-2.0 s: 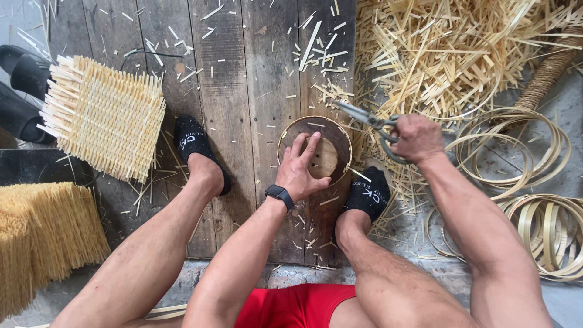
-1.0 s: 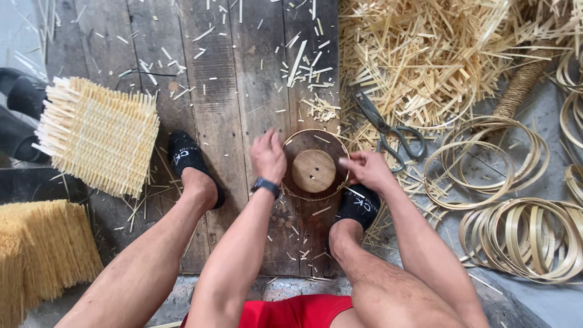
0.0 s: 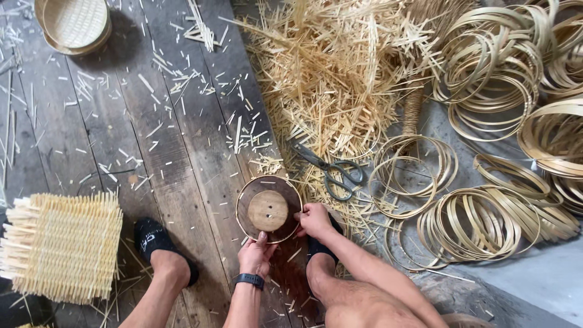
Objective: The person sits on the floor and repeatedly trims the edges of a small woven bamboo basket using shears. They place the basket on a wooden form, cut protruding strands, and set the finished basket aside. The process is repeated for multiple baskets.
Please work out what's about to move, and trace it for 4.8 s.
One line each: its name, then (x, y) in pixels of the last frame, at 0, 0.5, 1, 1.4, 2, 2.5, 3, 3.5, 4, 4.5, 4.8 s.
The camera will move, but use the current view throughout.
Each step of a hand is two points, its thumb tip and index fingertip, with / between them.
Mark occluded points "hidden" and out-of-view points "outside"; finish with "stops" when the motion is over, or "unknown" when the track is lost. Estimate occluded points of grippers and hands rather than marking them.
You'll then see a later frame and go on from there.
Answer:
round dark wooden form: (269, 210) (278, 204) (308, 204) (308, 200) (254, 193) (253, 189) hidden hidden hidden hidden hidden
small woven bamboo basket: (269, 210) (270, 197) (236, 216) (183, 60) (162, 4) stops
woven bamboo mat for a basket: hidden hidden hidden hidden hidden (28, 227) (242, 198) (247, 204) stops
thin bamboo hoop: hidden hidden hidden hidden hidden hidden hidden hidden hidden (387, 105) (309, 159)
left hand: (263, 230)/(264, 230) (262, 207)/(256, 196) (218, 233)/(223, 232) (225, 169)/(226, 164) (162, 206)/(130, 196) (65, 231)/(57, 224) (262, 238)/(263, 219) (222, 214)/(217, 210) (194, 219)/(177, 214) (268, 171)/(274, 161) (257, 159)/(269, 144)
right hand: (292, 213)/(293, 215) (265, 224)/(287, 192) (326, 210)/(311, 197) (326, 206)/(312, 195) (282, 204)/(280, 208) (288, 203)/(285, 208) (279, 187)/(278, 183) (279, 195)/(285, 187) (376, 149)/(369, 151) (401, 167)/(388, 166) (326, 238)/(321, 197)

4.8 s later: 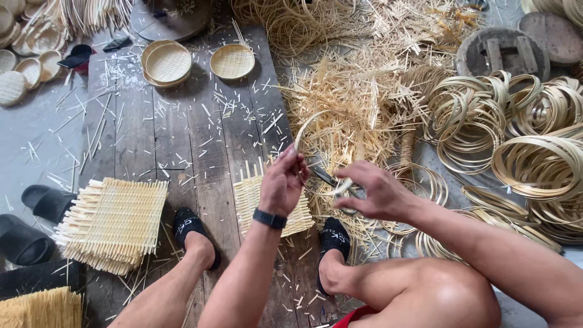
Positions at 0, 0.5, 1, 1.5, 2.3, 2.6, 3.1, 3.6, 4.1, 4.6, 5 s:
thin bamboo hoop: (328, 150) (299, 210) (307, 224) (273, 182) (266, 181) (269, 190) (272, 207) (272, 208) (273, 206) stops
left hand: (291, 152)/(300, 144) (258, 147)/(266, 168) (251, 165)/(261, 197) (226, 170)/(237, 175) (225, 174)/(227, 188) (233, 190)/(237, 191) (248, 210)/(242, 207) (247, 214)/(242, 212) (247, 204)/(242, 208) (268, 179)/(268, 175) (268, 176)/(268, 177)
right hand: (338, 202)/(336, 172) (286, 178)/(283, 173) (274, 195)/(272, 191) (310, 148)/(295, 154) (302, 159)/(302, 178) (299, 177)/(298, 179) (295, 192)/(297, 188) (295, 194)/(296, 191) (291, 191)/(294, 187) (266, 233)/(256, 206) (261, 200)/(260, 187)

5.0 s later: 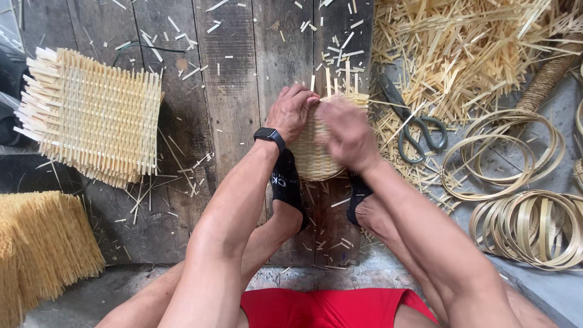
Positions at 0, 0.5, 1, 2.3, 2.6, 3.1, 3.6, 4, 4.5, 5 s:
large metal shears: (410, 120) (410, 120) (410, 120) (372, 129) (382, 131) (372, 127) stops
round dark wooden form: hidden hidden (321, 134) (327, 138) (325, 139) (327, 149) (324, 148) stops
woven bamboo mat for a basket: (321, 137) (316, 138) (315, 125) (323, 134) (321, 136) (323, 146) (317, 145) stops
thin bamboo hoop: (321, 138) (318, 140) (320, 137) (327, 139) (325, 140) (327, 149) (323, 149) stops
left hand: (321, 93)/(319, 91) (326, 105)/(307, 90) (322, 169)/(328, 154) (347, 150)/(308, 113) (344, 157)/(315, 111) (331, 173)/(336, 121) (335, 174)/(335, 125) (336, 177)/(340, 132) (333, 173)/(335, 133) (322, 180)/(339, 142)
right hand: (306, 135)/(308, 114) (366, 70)/(352, 72) (423, 146)/(427, 133) (383, 145)/(401, 132) (389, 138)/(403, 130) (390, 134)/(402, 127) (390, 130)/(398, 129) (388, 126)/(395, 128) (388, 132)/(393, 130) (377, 135)/(394, 124)

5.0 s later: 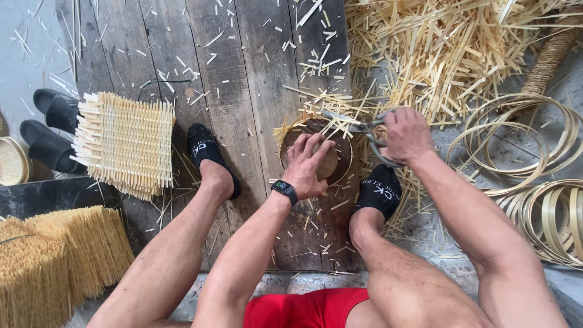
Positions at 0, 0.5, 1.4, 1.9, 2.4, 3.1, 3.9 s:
large metal shears: (366, 128) (360, 125) (365, 131) (371, 121) (428, 106) stops
woven bamboo mat for a basket: (316, 152) (318, 154) (317, 156) (317, 158) (322, 160) (328, 157) (322, 149)
left hand: (321, 183)/(332, 144) (336, 173)/(316, 132) (325, 183)/(329, 138) (316, 186)/(334, 144) (311, 120)/(307, 117) (300, 140)/(295, 142) (307, 162)/(311, 161)
right hand: (376, 135)/(390, 122) (380, 127)/(389, 119) (388, 130)/(395, 128) (387, 126)/(400, 133) (355, 143)/(360, 137) (353, 153)/(359, 154) (349, 155)/(350, 162)

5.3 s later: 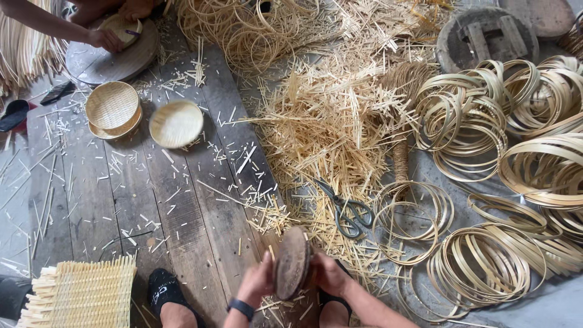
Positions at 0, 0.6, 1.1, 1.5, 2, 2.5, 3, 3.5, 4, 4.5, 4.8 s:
round dark wooden form: (292, 263) (262, 263) (262, 261) (262, 257) hidden hidden hidden hidden hidden hidden hidden
woven bamboo mat for a basket: (176, 124) (163, 105) stops
thin bamboo hoop: (176, 124) (163, 105) stops
woven bamboo mat for a basket: hidden (89, 304) (79, 325) (111, 238) (258, 252) (261, 261) (258, 257) stops
thin bamboo hoop: hidden hidden hidden hidden hidden hidden hidden (406, 226) (320, 242) outside (281, 300)
left hand: (260, 250)/(269, 259) (131, 311)/(126, 282) outside (182, 293)/(189, 261) (244, 270)/(226, 265) (235, 276)/(224, 268) (193, 290)/(177, 279) (212, 264)/(192, 256) (310, 254)/(299, 239) (219, 234)/(238, 272) (218, 237)/(238, 254)
right hand: (310, 255)/(294, 246) (283, 257)/(292, 268) (290, 265)/(293, 275) (297, 249)/(295, 254) (286, 242)/(287, 238) (313, 237)/(321, 227) (374, 256)/(380, 249) (402, 243)/(404, 240) (331, 243)/(320, 224) (249, 275)/(249, 274) (243, 255)/(247, 244)

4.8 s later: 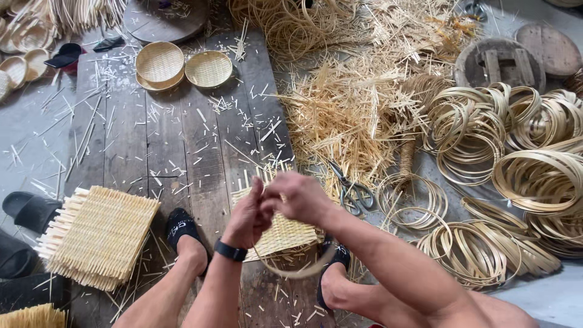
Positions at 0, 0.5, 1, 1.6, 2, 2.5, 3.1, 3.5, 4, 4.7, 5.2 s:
woven bamboo mat for a basket: (276, 219) (276, 219) (276, 219) (276, 219) (276, 219) (276, 219) (276, 219) (270, 211) (278, 204) (271, 216) (274, 210)
thin bamboo hoop: (295, 239) (279, 222) (274, 216) (266, 198) (272, 214) (271, 216) (272, 214) (270, 218) (276, 214) stops
left hand: (249, 180)/(263, 198) (240, 184)/(235, 199) (232, 180)/(226, 199) (217, 185)/(221, 199) (244, 215)/(241, 211) (245, 219)/(239, 217) (247, 217)/(243, 216) (254, 203)/(248, 197) (264, 188)/(266, 186) (271, 192)/(265, 186) (287, 240)/(290, 229)
right hand: (272, 193)/(275, 187) (292, 179)/(286, 192) (297, 178)/(293, 195) (301, 177)/(294, 185) (295, 201)/(297, 196) (294, 205)/(295, 200) (293, 204)/(295, 198) (278, 231)/(274, 197) (265, 249)/(257, 219) (295, 162)/(287, 167) (350, 203)/(352, 198)

